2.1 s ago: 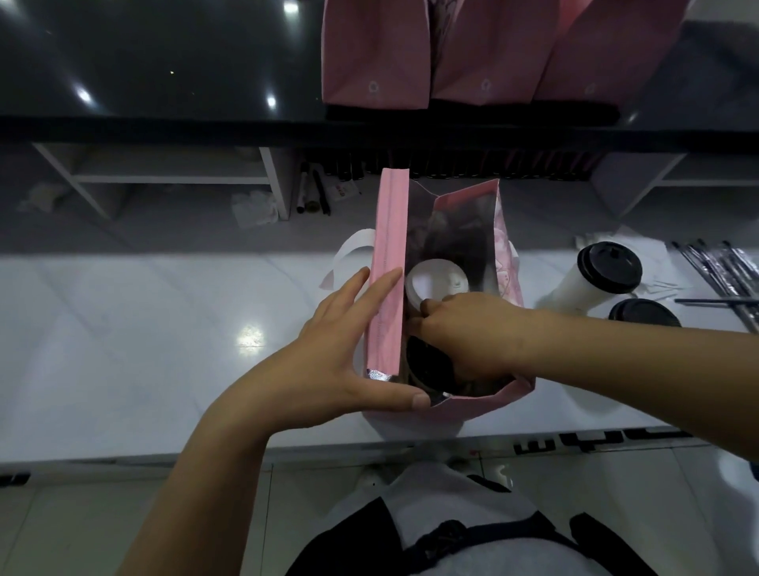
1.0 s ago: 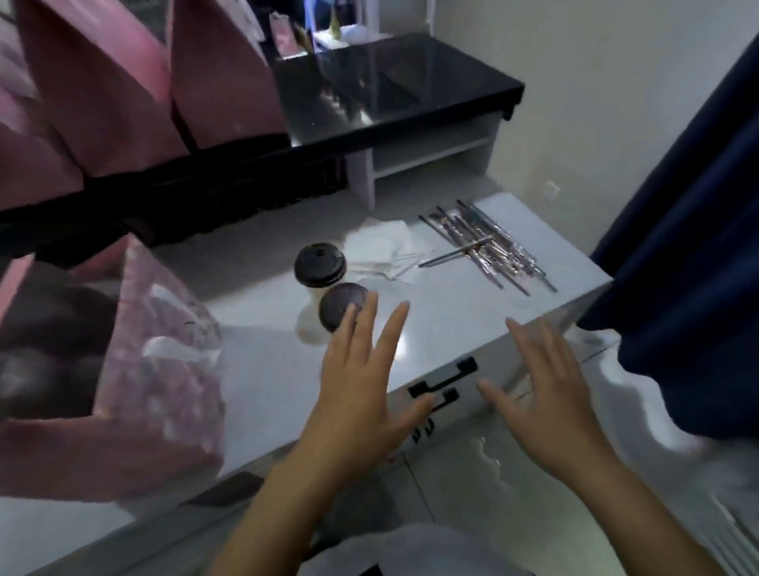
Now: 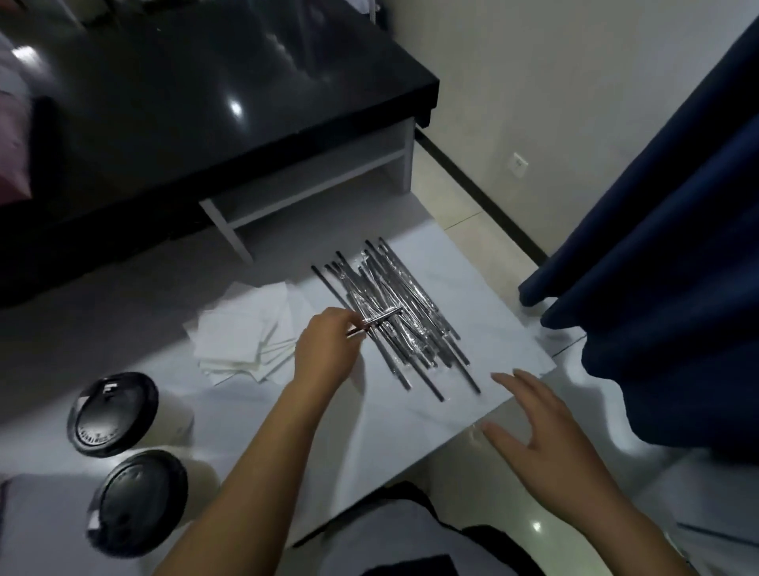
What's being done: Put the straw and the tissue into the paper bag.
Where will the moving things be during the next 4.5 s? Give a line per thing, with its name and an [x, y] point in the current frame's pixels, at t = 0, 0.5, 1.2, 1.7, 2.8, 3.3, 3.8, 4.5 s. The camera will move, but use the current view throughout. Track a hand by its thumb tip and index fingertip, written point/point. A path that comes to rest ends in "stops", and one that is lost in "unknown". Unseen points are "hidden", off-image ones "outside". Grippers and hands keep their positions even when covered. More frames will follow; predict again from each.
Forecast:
wrapped black straws: [371, 322] [355, 333] [373, 339] [415, 317] [391, 291] [393, 316] [399, 286] [409, 294]
white tissue: hidden hidden [251, 321] [251, 321] [286, 310] [369, 317] [383, 290] [388, 298]
left hand: [361, 331]/[363, 327] [368, 327]/[359, 322] [384, 343]/[359, 322] [426, 336]/[414, 322] [265, 320]/[267, 318] [355, 324]/[356, 322] [271, 311]/[245, 313] [238, 345]/[221, 337]
right hand: [483, 422]/[488, 375] [463, 345]/[454, 309] [451, 311]/[432, 297] [418, 292]/[406, 300] [394, 277]/[396, 279] [381, 286]/[362, 272] [391, 286]/[370, 245] [402, 291]/[377, 256]

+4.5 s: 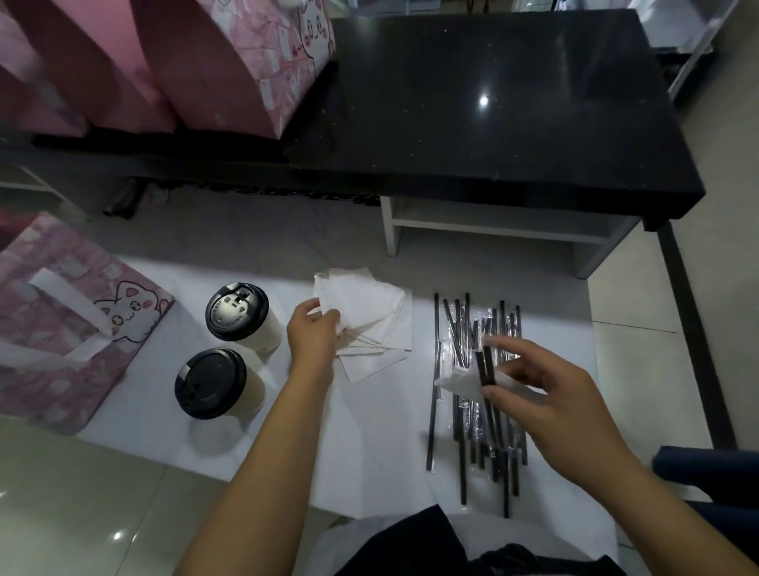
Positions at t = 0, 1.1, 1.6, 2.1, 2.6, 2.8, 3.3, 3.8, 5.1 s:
wrapped black straws: [490, 398] [485, 415] [492, 417] [488, 420] [483, 437] [472, 438] [485, 430] [498, 434] [509, 451]
white tissue: [470, 382] [463, 402] [466, 403] [464, 405] [460, 425] [448, 433] [462, 432] [473, 425] [494, 451]
white tissue: [350, 306] [363, 416] [363, 411] [371, 414] [377, 412] [411, 406] [450, 445] [467, 440] [533, 481]
left hand: [335, 319]/[329, 304] [332, 396]/[336, 394] [336, 402]/[327, 376] [348, 398]/[350, 384] [369, 400]/[365, 391] [413, 395]/[421, 389] [449, 364]/[470, 395] [481, 435]/[486, 402] [491, 445]/[491, 431]
right hand: [486, 388]/[481, 343] [479, 408]/[474, 363] [488, 408]/[481, 364] [483, 413]/[475, 368] [477, 432]/[462, 377] [466, 430]/[443, 375] [475, 413]/[460, 356] [492, 421]/[482, 363] [535, 455]/[536, 464]

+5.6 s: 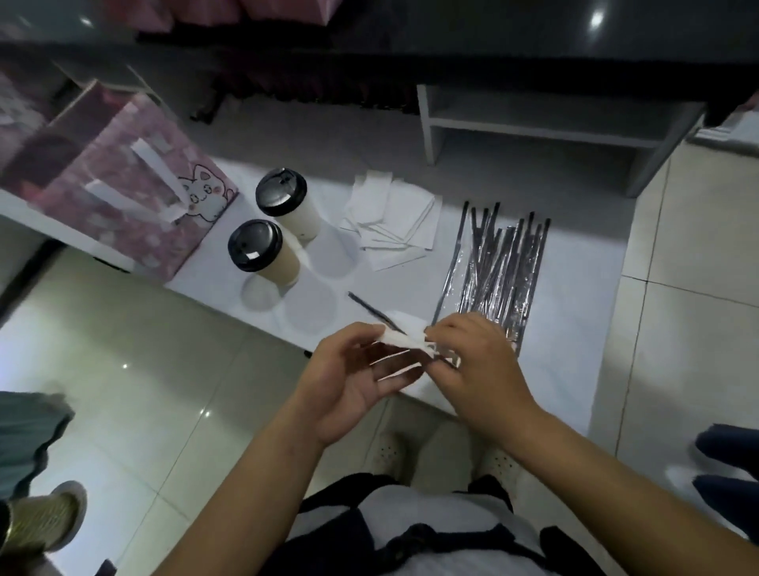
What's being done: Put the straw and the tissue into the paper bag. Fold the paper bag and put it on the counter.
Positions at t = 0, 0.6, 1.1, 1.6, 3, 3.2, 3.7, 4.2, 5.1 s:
pink cat-print paper bag: [128, 184] [128, 184] [128, 184] [131, 192] [181, 193] [188, 191] [154, 195] [140, 186] [146, 186]
wrapped black straws: [397, 328] [74, 336] outside hidden hidden hidden hidden hidden hidden
white tissue: [415, 344] [89, 323] outside [39, 142] hidden hidden hidden hidden hidden
white tissue: [410, 342] [86, 320] outside [39, 141] hidden hidden hidden hidden hidden
left hand: [385, 338]/[402, 332] [88, 333]/[98, 317] outside [23, 132]/[13, 98] [32, 144]/[16, 115] [52, 222]/[45, 171] [20, 208]/[42, 171] [6, 163]/[35, 144] [22, 133]/[16, 120]
right hand: [424, 353]/[421, 338] [80, 339]/[85, 306] outside [47, 130]/[31, 131] [136, 131]/[131, 151] [142, 143]/[149, 155] [85, 162]/[136, 166] [79, 154]/[85, 140] [106, 135]/[99, 119]

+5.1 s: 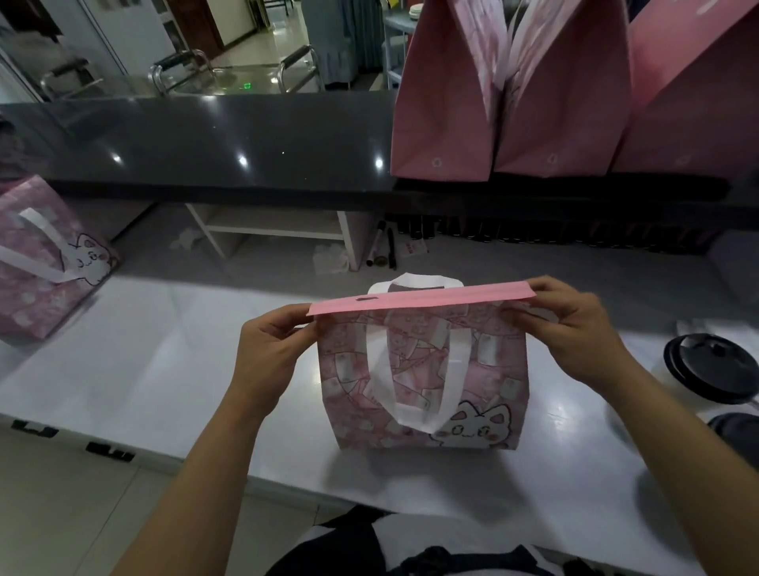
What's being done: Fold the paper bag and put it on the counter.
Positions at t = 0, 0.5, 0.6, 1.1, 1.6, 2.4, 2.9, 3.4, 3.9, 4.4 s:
pink cat-print paper bag: [423, 366] [441, 361] [440, 363] [443, 378] [431, 411] [417, 410] [425, 398] [421, 373] [417, 357] [244, 249]
left hand: [321, 317]/[327, 300] [343, 295]/[335, 274] [344, 300]/[354, 281] [360, 323]/[357, 318] [396, 370]/[403, 355] [322, 353]/[340, 341] [391, 432]/[389, 389] [381, 470]/[378, 389] [366, 350]/[390, 370] [206, 288]/[251, 283]
right hand: [510, 315]/[497, 293] [517, 286]/[530, 270] [519, 293]/[521, 257] [530, 338]/[521, 323] [457, 371]/[458, 371] [528, 352]/[514, 352] [463, 277]/[451, 253] [494, 380]/[475, 362] [481, 354]/[441, 354] [347, 263]/[313, 264]

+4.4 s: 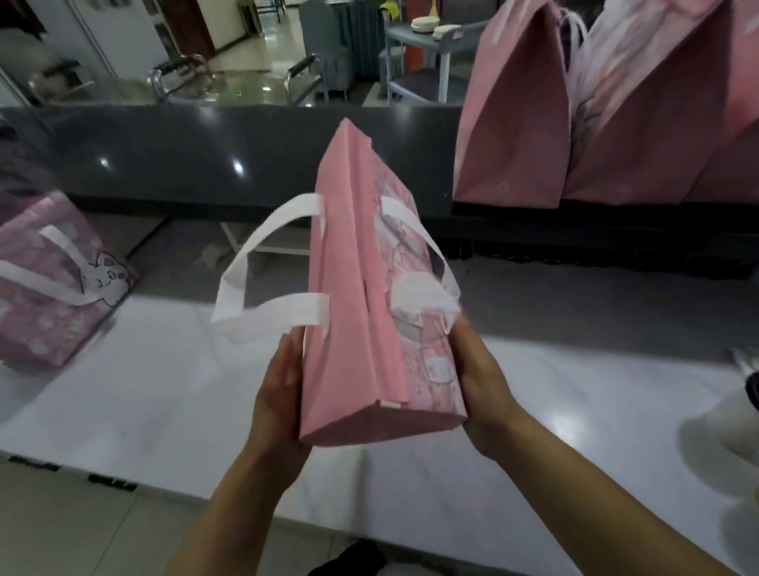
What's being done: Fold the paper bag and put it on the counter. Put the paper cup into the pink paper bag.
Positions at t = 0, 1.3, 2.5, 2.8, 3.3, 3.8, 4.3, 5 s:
pink cat-print paper bag: [374, 297] [404, 106] hidden hidden hidden [409, 116] stops
pink cat-print paper bag: [59, 279] [59, 279] outside outside [4, 273] [249, 364] [575, 486] [744, 390]
white paper cup with black lid: [735, 418] [735, 418] [735, 418] [735, 418] [735, 418] [735, 418] [735, 418] outside
left hand: [289, 328]/[328, 318] [386, 133]/[363, 114] outside outside outside [173, 293]/[176, 264] [500, 387]/[534, 340] [712, 376]/[663, 267]
right hand: [449, 301]/[403, 300] [390, 178]/[439, 116] [1, 283]/[11, 247] outside [38, 254]/[36, 250] [314, 380]/[312, 352] [749, 493]/[714, 466] outside

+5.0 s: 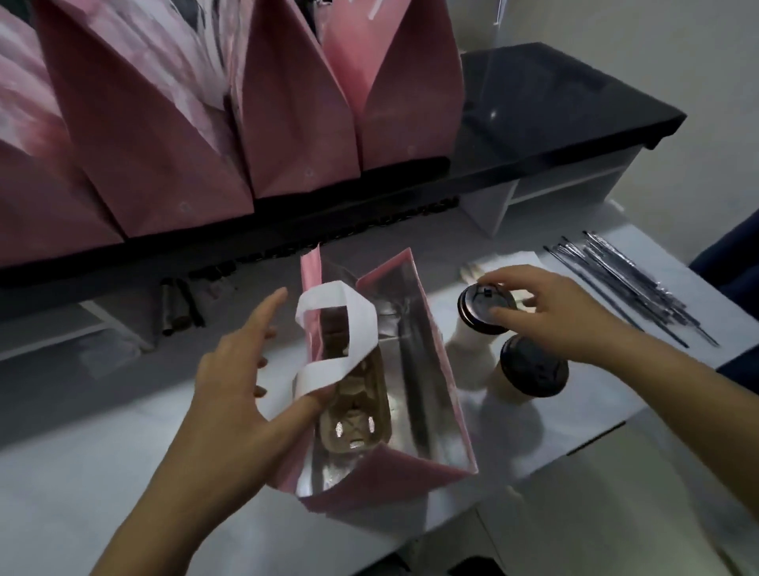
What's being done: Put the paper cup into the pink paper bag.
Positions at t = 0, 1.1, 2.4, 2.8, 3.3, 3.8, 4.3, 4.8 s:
pink cat-print paper bag: [374, 386] [427, 365] [343, 406] [342, 392] [344, 391] [346, 407] [387, 372] [397, 381]
white paper cup with black lid: [483, 314] [462, 214] [342, 342] [348, 353] [358, 366] [365, 359] stops
brown paper cup with black lid: [529, 369] [529, 369] [529, 369] [529, 369] [529, 369] [529, 369] [528, 367] [514, 257]
left hand: [343, 390]/[288, 286] [389, 380]/[392, 290] [256, 340]/[258, 303] [247, 351]/[252, 303] [255, 350]/[254, 310] [291, 393]/[270, 322] [341, 415]/[362, 379] [410, 499]/[336, 382]
right hand: [491, 310]/[477, 280] [514, 234]/[468, 172] [336, 370]/[285, 339] [351, 357]/[303, 342] [365, 367]/[322, 361] [367, 342]/[335, 307] [527, 383]/[509, 328] [538, 281]/[505, 220]

